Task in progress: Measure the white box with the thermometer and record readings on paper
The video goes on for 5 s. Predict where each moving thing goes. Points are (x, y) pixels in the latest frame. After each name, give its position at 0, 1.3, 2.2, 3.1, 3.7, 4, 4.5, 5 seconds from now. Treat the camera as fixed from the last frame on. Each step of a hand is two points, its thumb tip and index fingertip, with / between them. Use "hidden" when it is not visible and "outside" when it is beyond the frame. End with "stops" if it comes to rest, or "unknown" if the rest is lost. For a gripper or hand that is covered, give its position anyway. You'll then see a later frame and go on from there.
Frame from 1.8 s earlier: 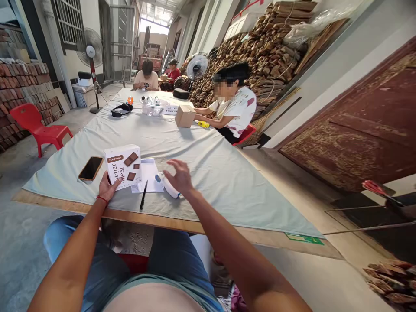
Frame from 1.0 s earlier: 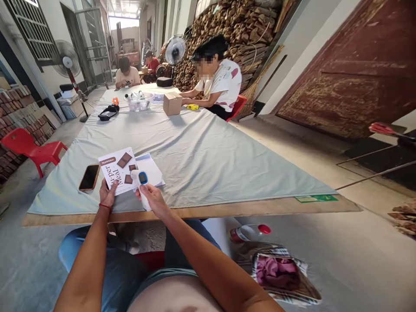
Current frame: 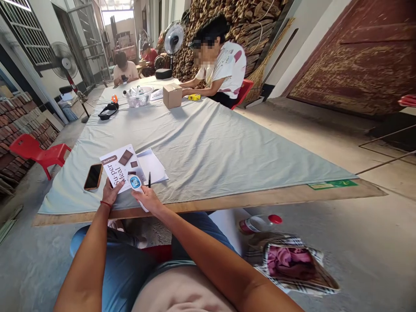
white and blue infrared thermometer: (138, 187) (160, 176) (184, 171) stops
black pen: (150, 179) (150, 179) (150, 179) (160, 178) stops
left hand: (124, 181)/(117, 177) (123, 186)/(118, 183) (124, 187)/(113, 181) (133, 195)/(131, 189) (147, 195)/(147, 188) stops
right hand: (132, 191)/(137, 195) (155, 182)/(154, 180) (155, 180)/(149, 179) (152, 180)/(151, 180) (152, 184)/(151, 184) stops

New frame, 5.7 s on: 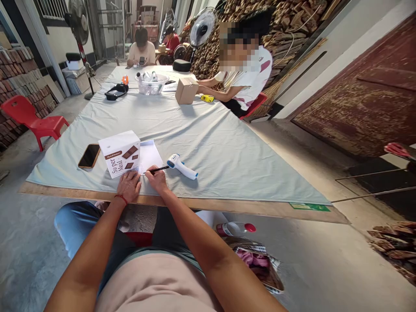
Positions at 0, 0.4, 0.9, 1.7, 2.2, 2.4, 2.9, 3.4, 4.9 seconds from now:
white and blue infrared thermometer: (181, 166) (181, 166) (181, 166) (181, 166) (181, 166) (178, 162) (175, 161) (154, 160) (134, 175)
black pen: (157, 169) (158, 169) (163, 169) (150, 169) (149, 160) stops
left hand: (139, 183)/(141, 176) (139, 183)/(141, 176) (139, 182)/(141, 176) (137, 182)/(140, 176) (132, 178)/(132, 177) (119, 174)/(109, 170) (118, 168)/(107, 159) (116, 166)/(110, 164) (115, 165)/(111, 163)
right hand: (147, 172)/(147, 173) (148, 172)/(148, 173) (153, 168)/(151, 169) (152, 166)/(151, 157) (157, 162)/(156, 151) (164, 161)/(171, 149) (169, 168)/(175, 163) (149, 160)/(145, 166) (132, 175)/(130, 183)

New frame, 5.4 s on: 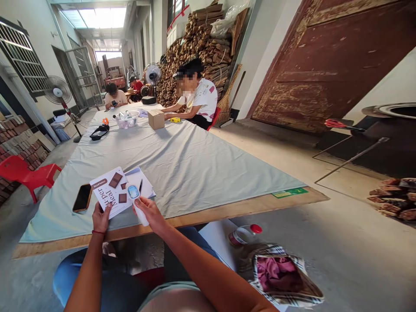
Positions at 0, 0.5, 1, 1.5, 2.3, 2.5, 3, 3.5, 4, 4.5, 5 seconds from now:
white Super Meal box: (112, 192) (113, 192) (114, 193) (107, 191) (104, 188) stops
white and blue infrared thermometer: (136, 199) (161, 180) (166, 181) (172, 185) (176, 189) stops
black pen: (140, 187) (140, 187) (140, 187) (140, 187) (146, 185) (145, 184) (154, 183) (153, 190) (155, 199) (151, 196) (150, 198)
left hand: (110, 203)/(106, 201) (110, 203)/(106, 201) (113, 204)/(106, 202) (109, 203)/(101, 202) (107, 208)/(100, 206) (129, 209)/(126, 201) (137, 210)/(135, 202) (138, 211)/(138, 203) (140, 213)/(139, 205) stops
right hand: (134, 200)/(135, 208) (153, 186)/(152, 185) (166, 187)/(168, 181) (162, 188)/(162, 180) (146, 195)/(145, 193) (147, 194)/(145, 191) (142, 196)/(148, 182) (147, 192)/(145, 188) (144, 198)/(146, 200) (142, 200)/(141, 202) (142, 202)/(141, 203)

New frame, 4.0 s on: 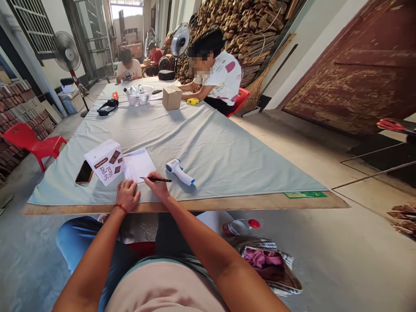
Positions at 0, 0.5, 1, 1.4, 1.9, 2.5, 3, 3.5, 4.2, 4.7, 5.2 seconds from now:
black pen: (156, 179) (152, 177) (149, 178) (151, 182) (150, 182) (145, 174) (148, 180) (157, 190) (167, 210) (172, 214) (176, 217)
white paper sheets: (139, 166) (139, 166) (139, 166) (139, 166) (139, 166) (139, 166) (139, 166) (142, 176) (147, 191) (148, 195) (149, 196)
left hand: (138, 191)/(138, 184) (138, 191)/(139, 185) (138, 191)/(139, 186) (137, 191)/(136, 181) (136, 190)/(133, 180) (136, 190)/(134, 185) (136, 190)/(133, 182) (138, 190)/(134, 195) (132, 186)/(130, 184) (135, 189)/(133, 182) (142, 195)/(135, 180)
right hand: (145, 177)/(146, 179) (142, 179)/(141, 181) (142, 181)/(141, 182) (146, 175)/(143, 174) (147, 180)/(145, 173) (146, 173)/(151, 167) (155, 173)/(153, 169) (163, 182)/(159, 178) (168, 198)/(164, 194) (172, 202)/(166, 200) (177, 207)/(168, 203)

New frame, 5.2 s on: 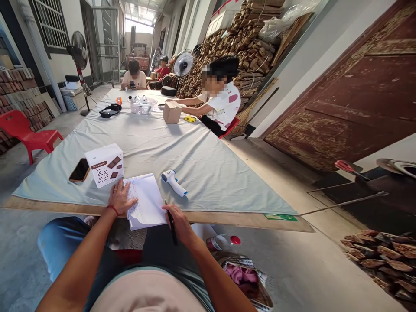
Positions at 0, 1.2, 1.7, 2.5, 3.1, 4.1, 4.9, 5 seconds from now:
black pen: (171, 224) (151, 180) (150, 180) (146, 188) stops
white paper sheets: (145, 201) (145, 206) (142, 212) stops
left hand: (135, 200)/(129, 184) (139, 197)/(136, 186) (138, 198)/(135, 186) (137, 201)/(135, 192) (138, 200)/(136, 191) unknown
right hand: (168, 215)/(160, 210) (141, 181)/(140, 181) (141, 180)/(141, 183) (141, 187)/(141, 189) stops

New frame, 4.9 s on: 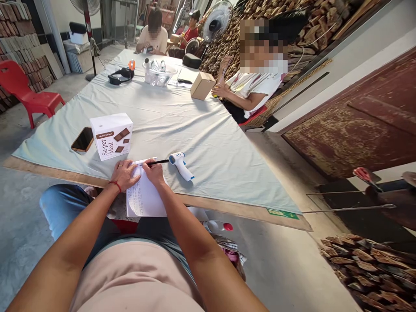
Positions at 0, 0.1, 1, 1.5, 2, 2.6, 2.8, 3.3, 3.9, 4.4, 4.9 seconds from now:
white Super Meal box: (112, 136) (112, 136) (112, 136) (112, 136) (112, 136) (107, 136) (109, 136) (108, 138) (108, 138) (109, 138) (105, 129)
white and blue infrared thermometer: (181, 166) (181, 166) (181, 166) (181, 166) (181, 166) (174, 155) (171, 139) (126, 134) (126, 132) (135, 135) (179, 148)
black pen: (157, 162) (157, 162) (157, 162) (158, 161) (147, 170) (157, 160) stops
left hand: (139, 176)/(138, 167) (139, 176)/(138, 167) (139, 176)/(138, 167) (139, 176)/(138, 167) (136, 171)/(133, 165) (109, 149)/(96, 140) (104, 146)/(97, 144) (106, 148)/(103, 146) (106, 148)/(103, 145) (109, 152)/(101, 147) (108, 147)/(93, 139)
right hand: (144, 164)/(144, 165) (144, 164)/(144, 165) (145, 164)/(145, 165) (146, 163)/(146, 164) (160, 164)/(156, 164) (172, 161)/(174, 160) (163, 146)/(159, 150) (121, 136)/(121, 148) (121, 135)/(121, 150) (129, 139)/(129, 151) (170, 158)/(169, 152)

